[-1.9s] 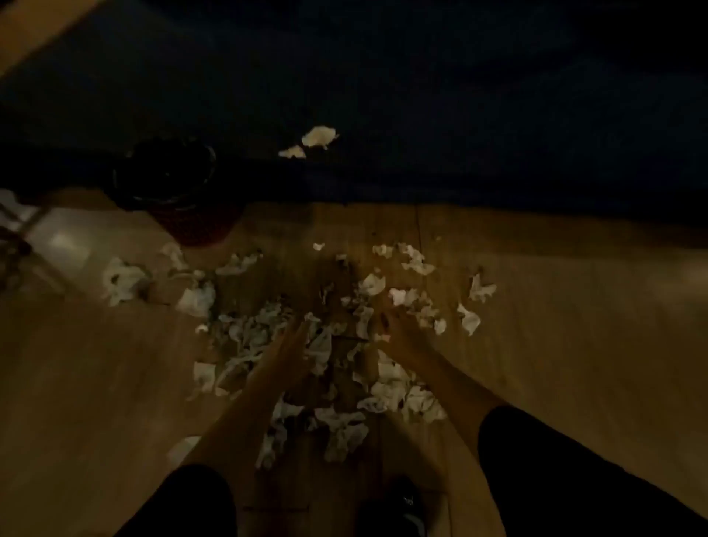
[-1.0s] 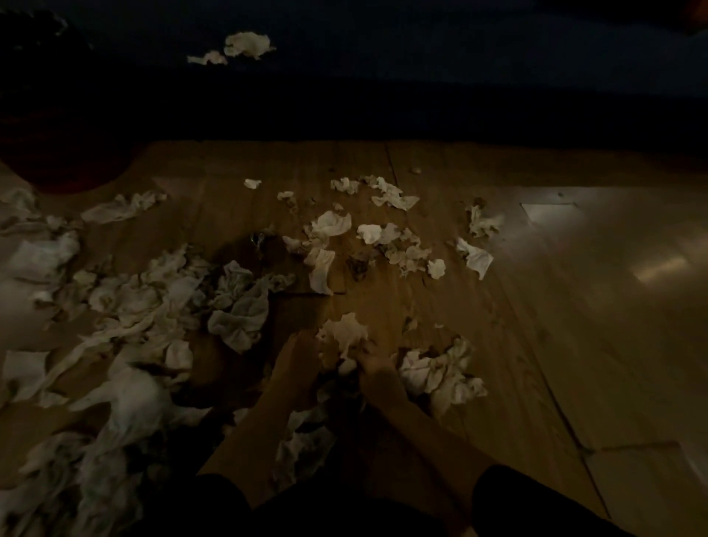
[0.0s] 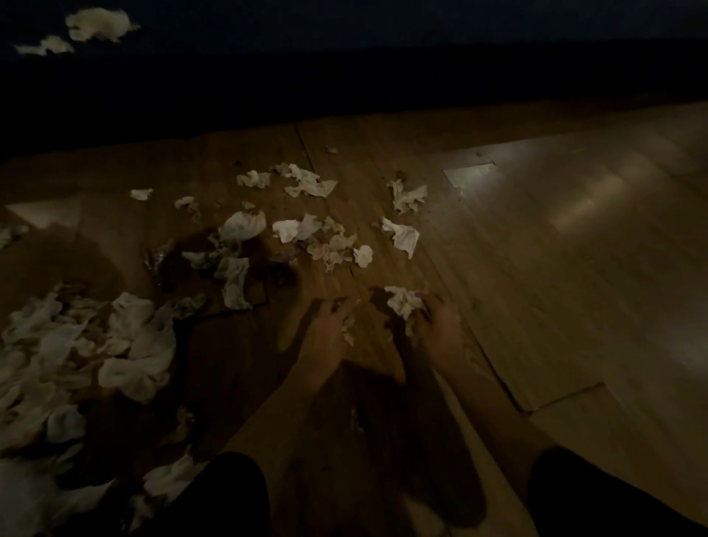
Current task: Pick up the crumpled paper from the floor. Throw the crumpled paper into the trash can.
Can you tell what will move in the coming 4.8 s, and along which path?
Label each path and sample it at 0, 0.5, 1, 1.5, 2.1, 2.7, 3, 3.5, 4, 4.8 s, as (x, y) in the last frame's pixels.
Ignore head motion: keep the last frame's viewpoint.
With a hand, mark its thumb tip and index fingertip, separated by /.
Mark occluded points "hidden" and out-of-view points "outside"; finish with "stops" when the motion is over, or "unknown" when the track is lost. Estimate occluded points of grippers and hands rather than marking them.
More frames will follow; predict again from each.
small crumpled paper wad: (405, 303) (385, 346) (333, 425) (373, 351) (191, 368) (191, 383) (192, 387) (187, 380) (9, 347) outside
crumpled grayish tissue wad: (248, 486) (248, 486) (248, 486) (248, 486) (248, 486) (248, 486) (262, 470) (168, 422) (57, 333) outside
left hand: (346, 326)/(354, 299) (329, 356)/(331, 357) (292, 359)/(293, 352) (332, 362)/(334, 353) (183, 409)/(181, 406) (185, 457)/(183, 442) (252, 522)/(254, 468) (149, 445)/(157, 432) outside outside
right hand: (415, 309)/(412, 297) (397, 369)/(398, 343) (353, 426)/(352, 409) (398, 342)/(394, 327) (239, 342)/(236, 325) (244, 354)/(237, 345) (247, 355)/(237, 343) (240, 350)/(236, 339) (130, 306)/(115, 296) outside

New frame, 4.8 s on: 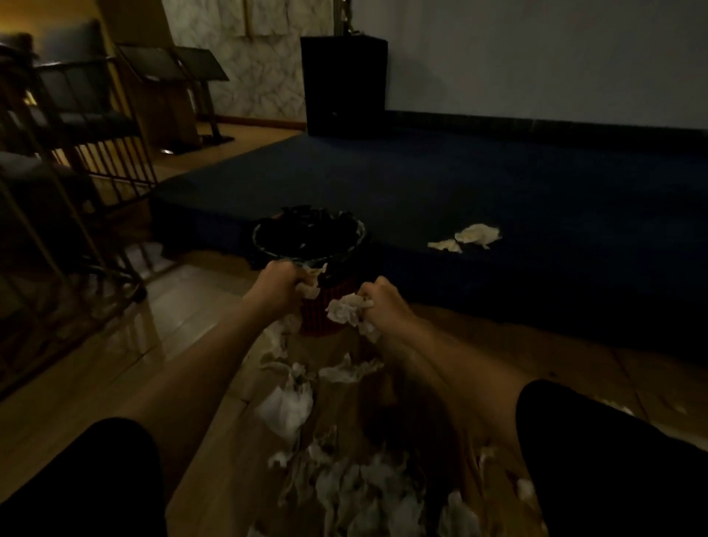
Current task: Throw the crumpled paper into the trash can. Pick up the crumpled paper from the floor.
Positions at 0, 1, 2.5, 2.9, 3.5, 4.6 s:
large bunch of crumpled paper: (371, 493) hidden (347, 521) (363, 521) (396, 498) (406, 473)
left hand: (301, 292)/(310, 284) (302, 232)/(299, 223) (287, 530)/(290, 514) outside/(354, 510) (349, 519)/(341, 478) (361, 478)/(354, 452)
right hand: (364, 304)/(363, 303) (329, 238)/(325, 238) (331, 455)/(331, 461) outside/(372, 489) (440, 469)/(432, 457) (470, 482)/(450, 454)

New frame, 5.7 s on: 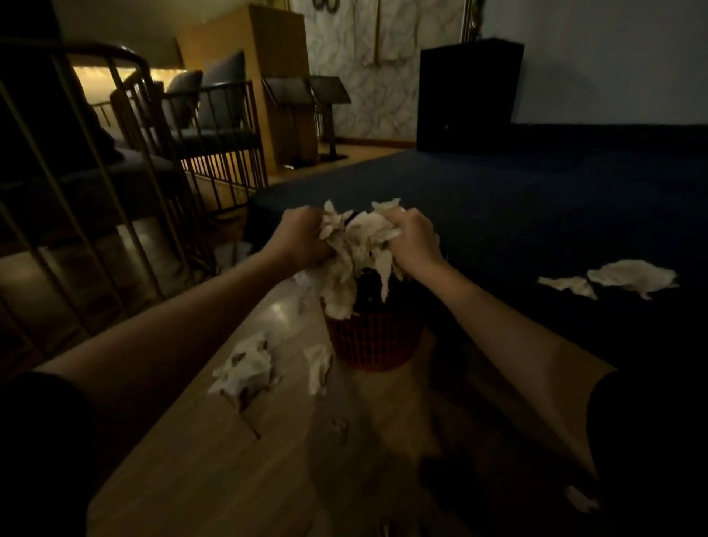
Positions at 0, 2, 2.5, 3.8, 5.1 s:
left hand: (338, 240)/(331, 240) outside outside outside outside
right hand: (381, 228)/(372, 218) outside unknown

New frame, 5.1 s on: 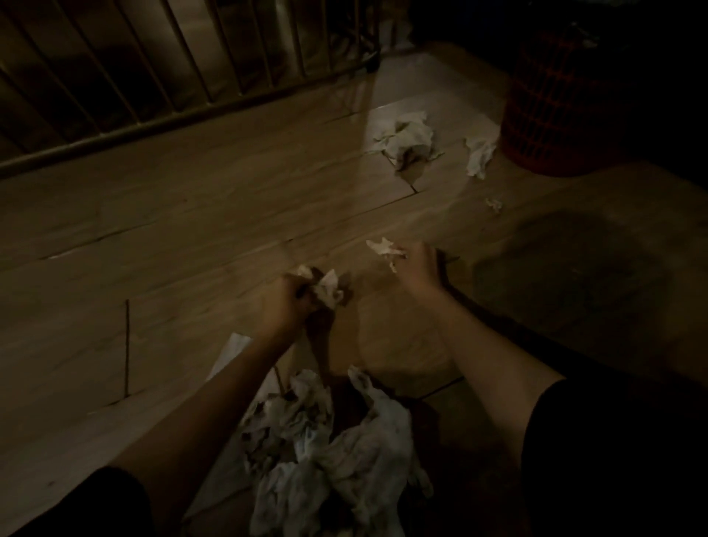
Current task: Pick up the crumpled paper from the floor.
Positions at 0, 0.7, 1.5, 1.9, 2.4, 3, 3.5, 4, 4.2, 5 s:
bunch of crumpled white tissues: (343, 460) (329, 459) (353, 483) (365, 414) (257, 419) (266, 496) (391, 419) (414, 430) (417, 425) (505, 374)
white paper sheet with scraps: (230, 357) (264, 389) (285, 450) (272, 414) (218, 500) (216, 434) (298, 389) (359, 399) (338, 413) (399, 337)
left hand: (311, 295)/(318, 293) (258, 426)/(267, 383) outside/(308, 449) (241, 443)/(261, 416) outside/(192, 500) (172, 458)/(195, 439) (264, 404)/(277, 389) (329, 449)/(364, 398) (322, 451)/(333, 424) (391, 352)/(390, 346)
right hand: (395, 255)/(394, 249) (293, 436)/(279, 413) (365, 515)/(351, 481) (390, 419)/(383, 392) (282, 407)/(276, 373) outside/(264, 527) (413, 452)/(418, 415) (416, 515)/(433, 468) (413, 487)/(434, 458) (528, 402)/(540, 376)

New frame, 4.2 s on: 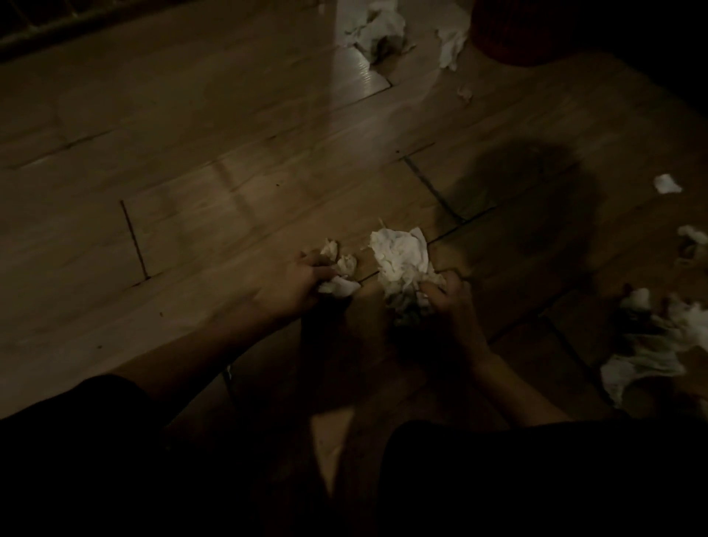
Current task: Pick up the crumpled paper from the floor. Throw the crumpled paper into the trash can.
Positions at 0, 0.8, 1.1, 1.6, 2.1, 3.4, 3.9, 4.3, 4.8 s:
bunch of crumpled white tissues: (405, 269) (475, 222) (496, 214) (591, 70) outside hidden hidden hidden hidden
white paper sheet with scraps: (338, 275) (387, 208) (388, 217) (466, 4) outside hidden hidden hidden hidden
stained crumpled paper clump: (376, 33) (376, 33) (376, 33) (376, 33) (376, 33) (376, 33) (379, 46) (365, 39) outside
narrow crumpled tissue: (450, 47) (450, 47) (450, 47) (450, 47) (450, 47) (446, 47) (389, 25) (363, 33) outside
left hand: (331, 294)/(336, 280) (381, 215)/(379, 213) (379, 230)/(376, 218) (464, 10)/(454, 15) outside (447, 49)/(444, 52) (384, 19)/outside (351, 31)/(352, 25) outside
right hand: (404, 307)/(419, 291) (491, 233)/(500, 215) (506, 223)/(521, 205) (611, 74)/(627, 39) outside (464, 102)/(459, 111) (426, 26)/(424, 31) unknown

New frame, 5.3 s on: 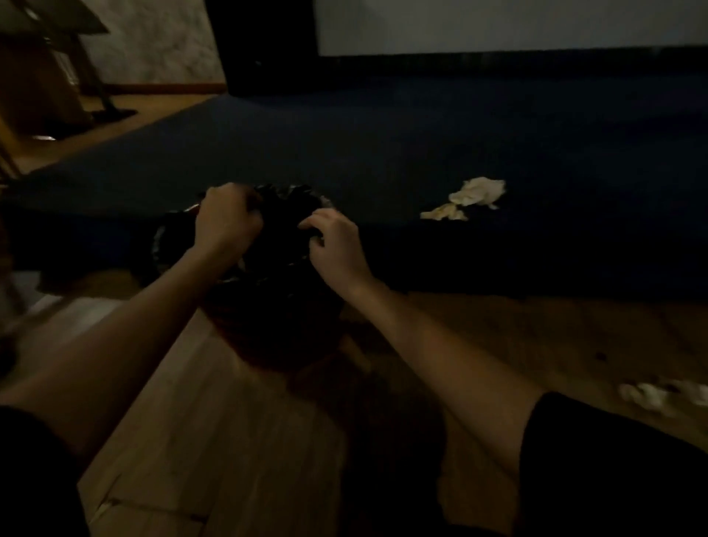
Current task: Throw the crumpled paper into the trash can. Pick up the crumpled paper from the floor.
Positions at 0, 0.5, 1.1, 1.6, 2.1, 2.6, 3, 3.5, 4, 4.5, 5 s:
handful of crumpled paper scraps: hidden (682, 496) (704, 520) (681, 505) outside outside outside outside outside outside outside
tiny white paper scrap: (502, 380) (502, 380) (635, 419) (646, 428) (600, 460) outside outside outside outside outside outside
left hand: (253, 213)/(258, 209) (510, 370)/(504, 364) (646, 421)/(635, 418) (652, 436)/(654, 431) (600, 463)/(612, 463) outside outside unknown
right hand: (318, 238)/(304, 226) (562, 421)/(568, 393) (675, 462)/(669, 445) outside/(696, 497) outside outside outside outside outside outside outside

